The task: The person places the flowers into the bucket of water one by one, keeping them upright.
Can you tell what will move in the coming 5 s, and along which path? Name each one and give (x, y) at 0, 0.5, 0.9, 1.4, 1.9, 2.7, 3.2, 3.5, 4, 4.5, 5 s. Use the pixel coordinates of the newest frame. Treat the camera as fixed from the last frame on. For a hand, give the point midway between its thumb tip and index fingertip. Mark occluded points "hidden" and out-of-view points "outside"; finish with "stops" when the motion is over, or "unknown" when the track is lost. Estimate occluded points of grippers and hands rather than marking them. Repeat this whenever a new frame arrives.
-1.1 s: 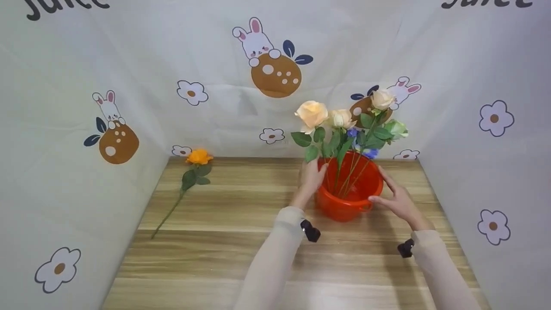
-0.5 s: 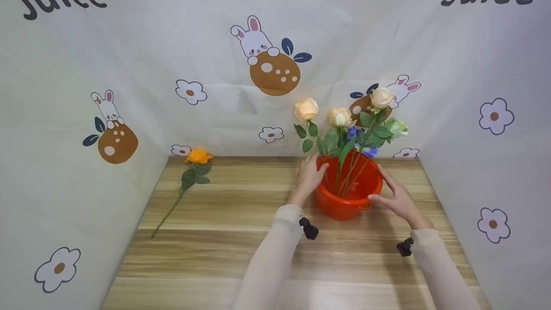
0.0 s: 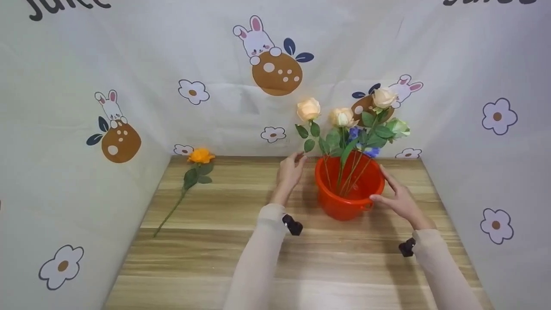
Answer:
orange rose: (191, 183) (191, 183) (191, 183) (191, 183) (193, 188) (200, 174) (206, 148) (225, 135) (270, 118) (307, 116) (322, 138)
left hand: (302, 157) (257, 160) (213, 170) (179, 193) (179, 212) (199, 202) (215, 182) (237, 172) (285, 156) (316, 153) (318, 162)

